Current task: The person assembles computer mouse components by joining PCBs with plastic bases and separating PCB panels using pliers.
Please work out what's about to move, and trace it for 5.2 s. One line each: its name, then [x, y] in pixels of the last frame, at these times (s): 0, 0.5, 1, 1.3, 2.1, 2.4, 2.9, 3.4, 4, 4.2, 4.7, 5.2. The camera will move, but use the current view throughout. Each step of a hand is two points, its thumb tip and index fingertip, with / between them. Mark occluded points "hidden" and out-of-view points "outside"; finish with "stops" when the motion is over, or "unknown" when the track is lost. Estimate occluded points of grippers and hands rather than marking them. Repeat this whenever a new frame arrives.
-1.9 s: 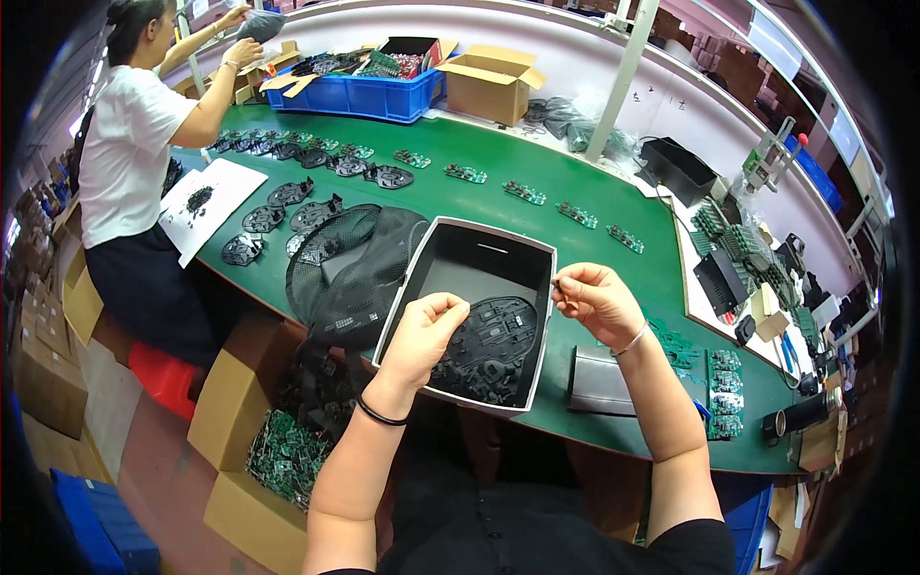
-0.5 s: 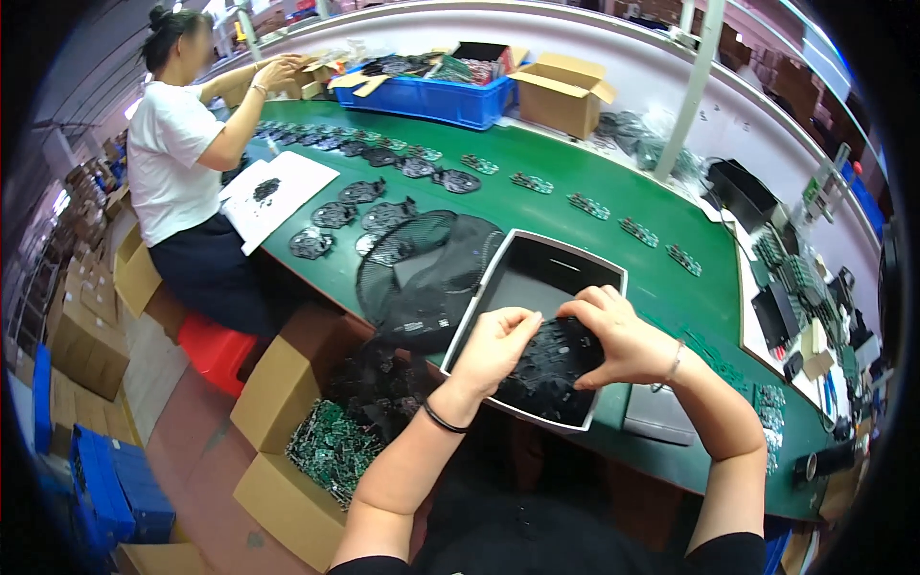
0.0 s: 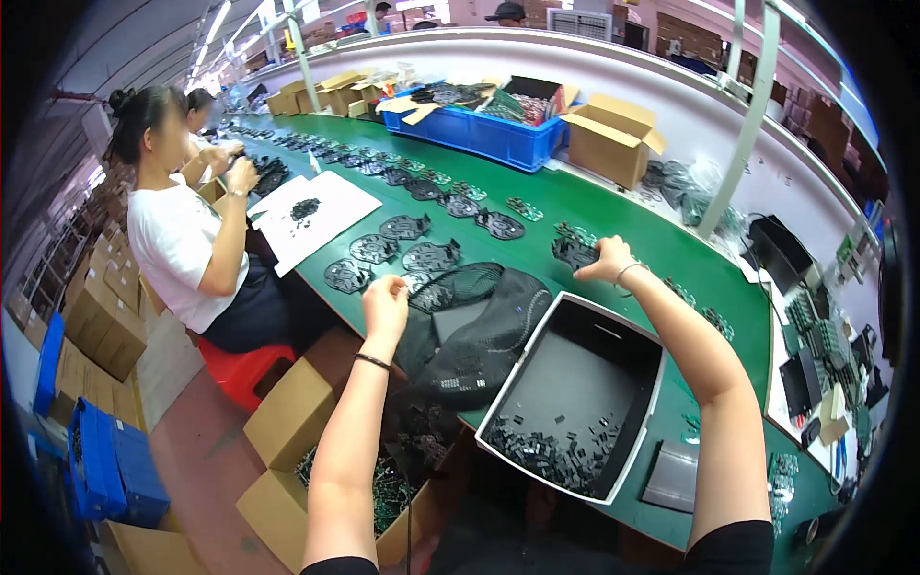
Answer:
black plastic mouse base: [575, 254] [558, 250] stops
black plastic mouse base: [427, 292] [436, 283] [385, 293] [364, 304] [590, 414] [590, 415] [586, 411] [584, 408] [632, 271] [601, 278] [598, 270] [598, 270]
white box with black interior: [575, 398] [575, 398] [575, 398] [575, 398] [575, 398] [575, 398] [575, 398] [575, 398] [575, 398] [575, 398] [575, 398] [594, 395]
small black plastic switch piece: hidden hidden hidden [582, 423] [646, 392] [606, 391] [589, 381] hidden hidden hidden hidden hidden
left hand: [405, 289]/[400, 286] [434, 299]/[457, 282] [403, 285]/[389, 285] [338, 268]/[341, 286] [545, 370]/[546, 385] [550, 371]/[547, 387] [550, 374]/[547, 388] [544, 370]/[543, 382] [430, 234]/[428, 231] [442, 262]/[437, 237] [442, 275]/[436, 257] [441, 277]/[437, 256]
right hand: [576, 280]/[599, 253] [558, 250]/[572, 240] [560, 460]/[549, 456] [585, 423]/[585, 417] [658, 389]/[643, 390] [614, 395]/[614, 390] [591, 387]/[598, 376] [591, 441]/[603, 366] [631, 301]/[647, 266] [597, 303]/[617, 278] [604, 357]/[608, 336] [628, 317]/[619, 313]

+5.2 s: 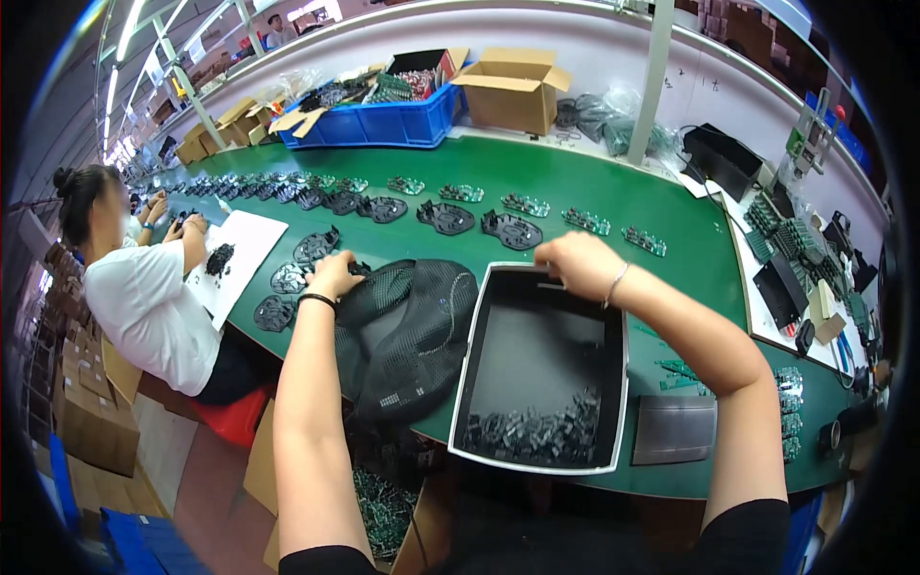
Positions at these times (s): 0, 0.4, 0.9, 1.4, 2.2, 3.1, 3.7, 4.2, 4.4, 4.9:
black plastic mouse base: [351, 270] [334, 276] [309, 298] [548, 362] [569, 373] [572, 377] [575, 382] [581, 384] stops
white box with black interior: [542, 367] [557, 352] stops
small black plastic switch piece: hidden hidden hidden [630, 349] [634, 351] [568, 348] [568, 354] [588, 359] [595, 349] [601, 335]
left hand: [360, 282]/[351, 260] [340, 274]/[322, 269] [292, 284]/[281, 292] [519, 343]/[504, 342] [546, 354]/[526, 351] [556, 364]/[539, 354] [560, 365]/[547, 356] [565, 362]/[550, 357] stops
right hand: [558, 272]/[547, 270] [545, 421]/[538, 409] [556, 423]/[551, 424] [637, 350]/[631, 342] [642, 362]/[634, 347] [572, 358]/[571, 343] [574, 366]/[580, 346] [591, 367]/[584, 347] [600, 357]/[597, 344] [602, 338]/[606, 336]

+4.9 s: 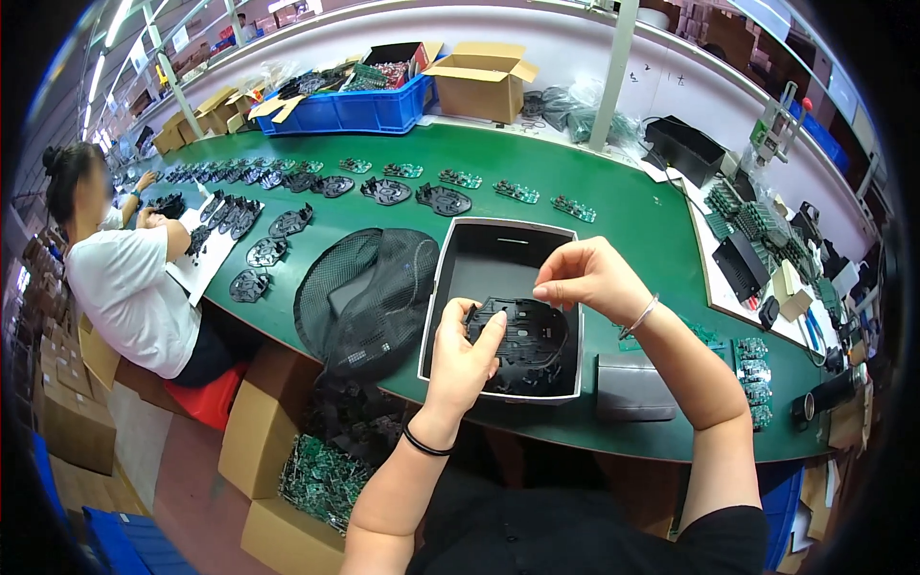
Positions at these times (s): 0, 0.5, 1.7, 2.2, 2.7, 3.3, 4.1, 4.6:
black plastic mouse base: [517, 332] [515, 332] [516, 195] [496, 211] [484, 208] stops
black plastic mouse base: [250, 285] [250, 285] [250, 285] [249, 286] [263, 297] [320, 314] [527, 345] [536, 358]
small black plastic switch piece: [536, 290] [519, 303] hidden hidden hidden hidden hidden hidden
small black plastic switch piece: hidden hidden hidden hidden hidden [527, 352] [558, 318] [528, 333]
left hand: [502, 316]/[491, 311] [504, 314]/[487, 310] [500, 370]/[486, 358] [276, 287]/[263, 285] [279, 308]/[275, 306] [318, 361]/[315, 354] [489, 386]/[495, 374] [492, 412]/[506, 392]
right hand: [537, 293]/[543, 292] [519, 309]/[531, 297] [525, 226]/[537, 188] [492, 201]/[504, 181] [529, 385]/[521, 376] [534, 357]/[534, 347] [566, 316]/[564, 307] [533, 341]/[531, 327]

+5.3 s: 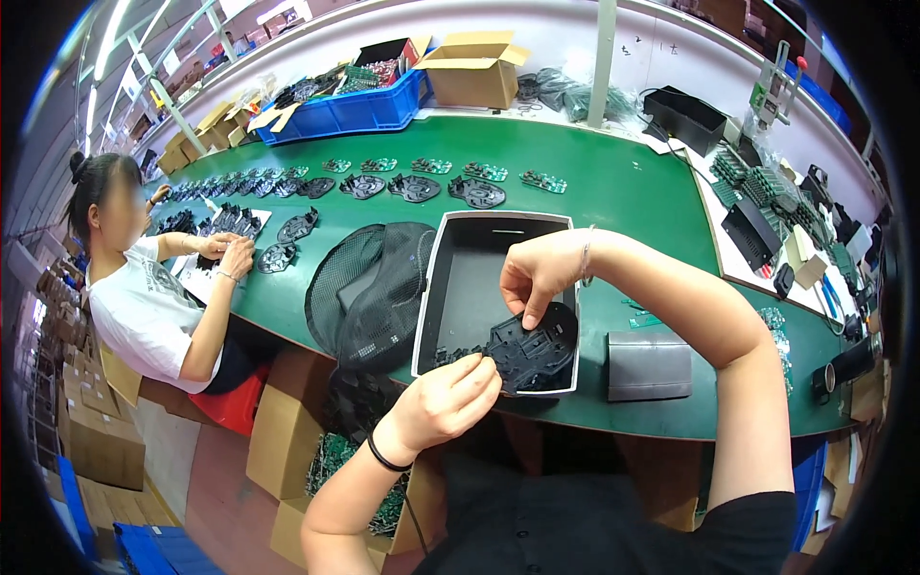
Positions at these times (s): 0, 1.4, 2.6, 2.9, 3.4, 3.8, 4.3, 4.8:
black plastic mouse base: [532, 345] [539, 198] [519, 193] stops
black plastic mouse base: [277, 257] [281, 255] [391, 282] [523, 319] [550, 342] [558, 345] [557, 340] [563, 280]
small black plastic switch piece: hidden hidden [569, 273] [592, 288] [535, 321] [548, 322] hidden hidden
left hand: [483, 395]/[493, 378] [306, 256]/[298, 254] [388, 336]/[397, 315] [499, 370]/[502, 359] [505, 394]/[516, 377] [507, 398]/[522, 381] [499, 386]/[515, 373] [502, 327]/[512, 296]
right hand: [530, 331]/[527, 316] [544, 195]/[553, 174] [586, 267]/[571, 272] [602, 284]/[592, 283] [544, 324]/[539, 312] [554, 333]/[552, 321] [579, 346]/[548, 292] [600, 315]/[564, 251]

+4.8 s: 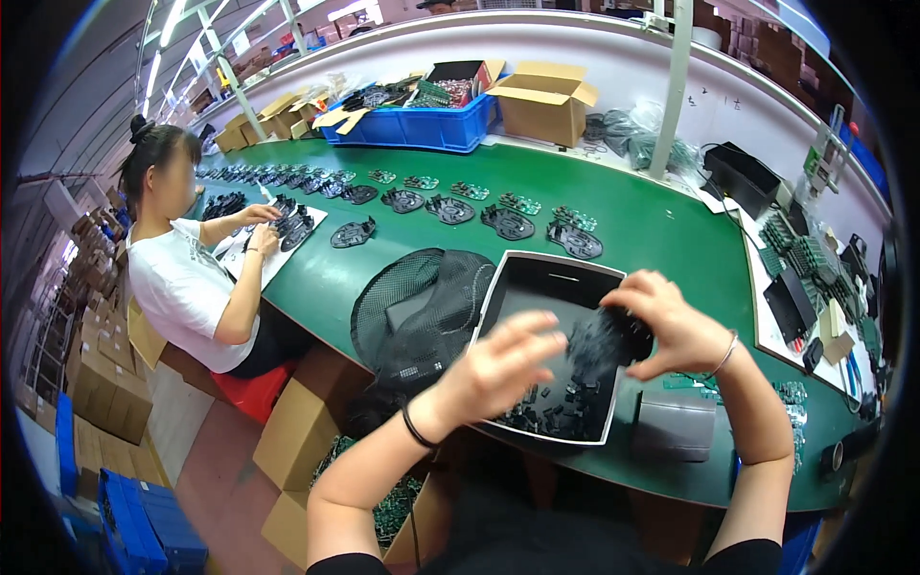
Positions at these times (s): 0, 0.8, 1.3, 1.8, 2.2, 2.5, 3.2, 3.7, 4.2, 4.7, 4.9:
black plastic mouse base: [609, 338] [628, 265] [625, 269] [618, 256] stops
black plastic mouse base: [354, 233] [348, 238] [351, 244] [355, 241] [467, 283] [582, 366] [605, 389] stops
small black plastic switch piece: hidden hidden hidden hidden hidden [633, 323] [620, 361] [590, 367] [604, 361] [590, 368] [600, 374]
left hand: [542, 372]/[557, 344] [379, 238]/[366, 227] [375, 247]/[365, 236] [353, 249]/[351, 242] [428, 326]/[438, 317] [528, 409]/[540, 398] [547, 420]/[564, 411] stops
right hand: [637, 374]/[614, 305] [641, 265]/[650, 249] [629, 256]/[644, 249] [590, 325]/[584, 321] [591, 317]/[585, 303] [644, 323]/[637, 312] [626, 367]/[627, 358] [597, 374]/[593, 357] [613, 378]/[597, 358] [592, 375]/[590, 359] [608, 385]/[595, 347]

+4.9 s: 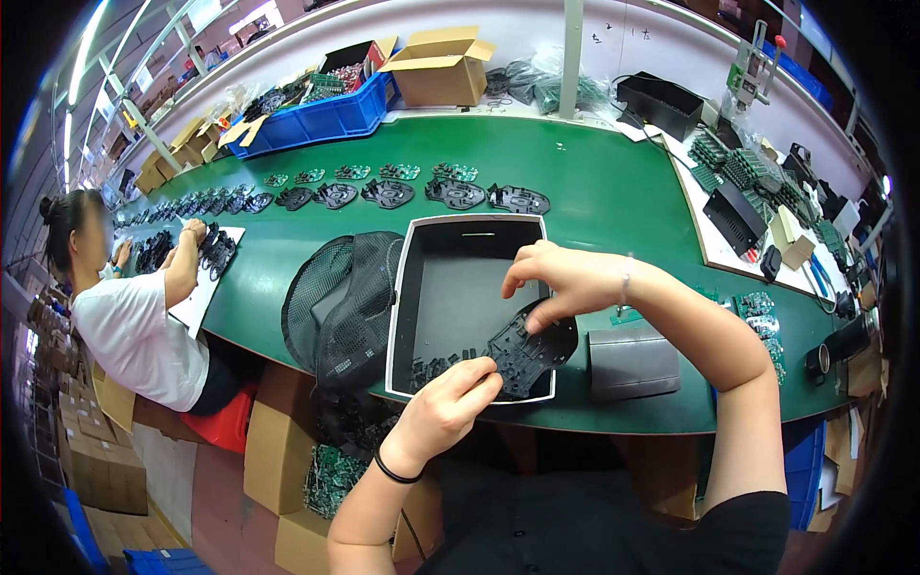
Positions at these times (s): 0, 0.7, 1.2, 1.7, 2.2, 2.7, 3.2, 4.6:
black plastic mouse base: [532, 346] [553, 238] [580, 209] [591, 218] stops
green PCB panel: [760, 333] [760, 333] [760, 333] [764, 345] [776, 344] [797, 363] [659, 411] [637, 429]
blue-handled pliers: [727, 381] [727, 381] [727, 381] [727, 381] [727, 381] [727, 381] [703, 375] [670, 411]
left hand: [481, 391]/[494, 378] [485, 377]/[491, 355] [489, 373]/[492, 351] [476, 367]/[479, 350] [550, 425]/[565, 422] [658, 422]/[663, 388] [596, 374]/[619, 369] [596, 419]/[610, 403]
right hand: [536, 337]/[515, 301] [577, 267]/[557, 213] [578, 226]/[589, 199] [749, 359]/[775, 330] [752, 347]/[764, 332] [791, 376]/[788, 364] [690, 399]/[721, 358] [669, 432]/[689, 389]

